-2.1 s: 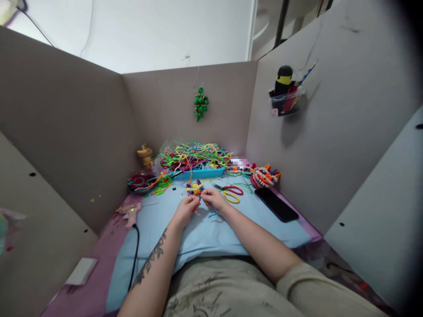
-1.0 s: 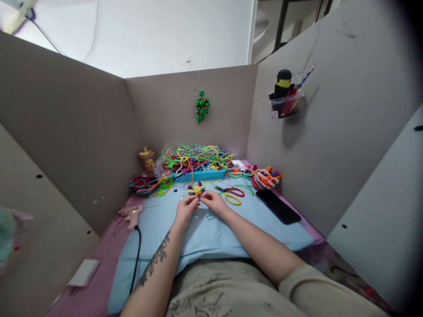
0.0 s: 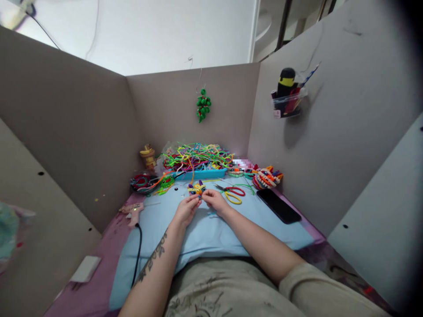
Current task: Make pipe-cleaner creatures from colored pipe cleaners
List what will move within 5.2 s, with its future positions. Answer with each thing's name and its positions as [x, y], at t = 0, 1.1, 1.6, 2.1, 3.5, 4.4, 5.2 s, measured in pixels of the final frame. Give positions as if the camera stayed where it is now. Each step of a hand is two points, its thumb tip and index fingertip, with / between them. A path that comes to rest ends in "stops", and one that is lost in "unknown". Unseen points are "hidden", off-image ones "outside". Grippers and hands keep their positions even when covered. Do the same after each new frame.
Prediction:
blue pipe cleaner coiled around a bead eye: [201, 197] [202, 197] [202, 197] [201, 198] [189, 192] [193, 194] [192, 194]
red and yellow scissors: [229, 192] [229, 192] [229, 192] [229, 192] [212, 199] [210, 200] [208, 200]
left hand: [200, 199]/[199, 196] [202, 199]/[203, 199] [203, 199]/[201, 199] [201, 199]/[197, 198] [190, 195]/[185, 191] [195, 197]/[187, 192] [193, 197]/[186, 193]
right hand: [202, 197]/[203, 198] [203, 194]/[203, 195] [203, 194]/[201, 194] [207, 192]/[204, 188] [213, 202]/[214, 199] [211, 203]/[212, 201] [209, 203]/[212, 203]

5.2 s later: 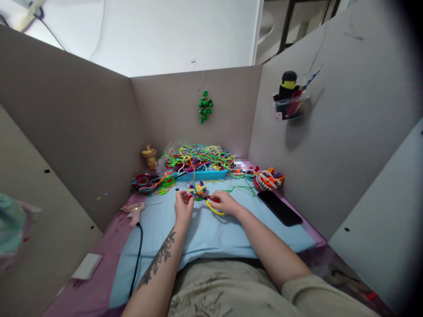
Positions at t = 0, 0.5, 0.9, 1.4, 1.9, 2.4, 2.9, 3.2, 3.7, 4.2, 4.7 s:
blue pipe cleaner coiled around a bead eye: [193, 195] [189, 193] [195, 196] [206, 198] [210, 194] [206, 197] [206, 197] [204, 200] stops
short blue pipe cleaner offcut: hidden hidden hidden [182, 196] [175, 190] stops
red and yellow scissors: [209, 201] [223, 188] [225, 190] [230, 193] stops
left hand: [195, 197]/[187, 193] [189, 195]/[186, 190] [195, 195]/[193, 194] [203, 200]/[203, 200] [188, 198]/[186, 191] [204, 202]/[205, 201] [204, 202]/[205, 202] [203, 203]/[205, 202] [202, 203]/[205, 205] stops
right hand: [210, 203]/[213, 204] [222, 191]/[224, 192] [226, 193]/[224, 190] [208, 197]/[208, 199] [212, 194]/[213, 196] [209, 196]/[210, 197] [207, 197]/[207, 198] [205, 200]/[205, 200] [205, 202]/[205, 202] stops

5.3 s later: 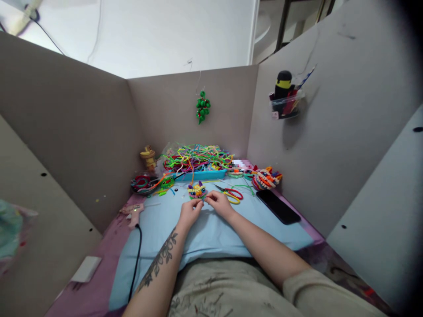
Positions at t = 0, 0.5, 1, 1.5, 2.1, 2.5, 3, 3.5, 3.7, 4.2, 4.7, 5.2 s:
pink hot glue gun: [134, 211] [134, 211] [134, 211] [134, 211] [134, 211] [134, 211] [134, 211] [134, 211] [134, 211] [134, 211] [138, 206] [142, 201]
left hand: [202, 202]/[205, 204] [201, 203]/[204, 206] [201, 201]/[204, 206] [202, 202]/[204, 206] [200, 201]/[204, 204] [203, 203]/[204, 206] [201, 202]/[202, 202] [204, 205]/[203, 197] [204, 204]/[203, 200] [189, 202]/[185, 194] unknown

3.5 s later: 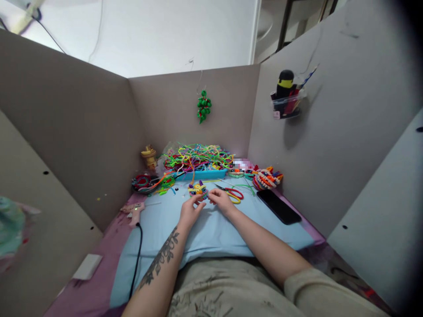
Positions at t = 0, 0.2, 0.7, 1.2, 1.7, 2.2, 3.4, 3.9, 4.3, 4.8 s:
pink hot glue gun: [135, 210] [135, 210] [135, 210] [139, 205] [142, 200] [193, 206] [197, 209] stops
left hand: [205, 204]/[203, 197] [205, 203]/[204, 200] [190, 201]/[186, 193] unknown

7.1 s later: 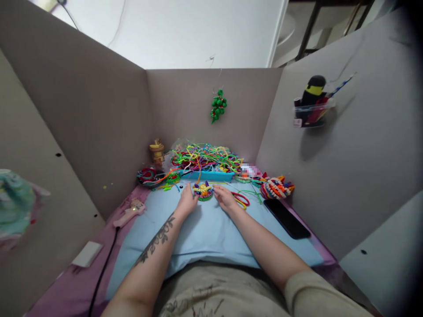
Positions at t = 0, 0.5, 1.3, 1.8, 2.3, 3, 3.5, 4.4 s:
blue pipe cleaner coiled around a bead eye: [213, 189] [213, 192] [204, 194] [203, 194] [207, 204] stops
yellow, purple and green pipe-cleaner creature: [203, 191] [202, 199] stops
left hand: [196, 197]/[191, 183] [190, 199]/[188, 188] [205, 209]/[192, 185] [205, 209]/[193, 185] [205, 210]/[193, 186] stops
right hand: [213, 189]/[214, 188] [214, 193]/[214, 196] [203, 191]/[203, 193] [204, 190]/[203, 193] [201, 195]/[198, 193] [203, 195]/[201, 195] [203, 193]/[200, 191] [202, 194]/[200, 195]

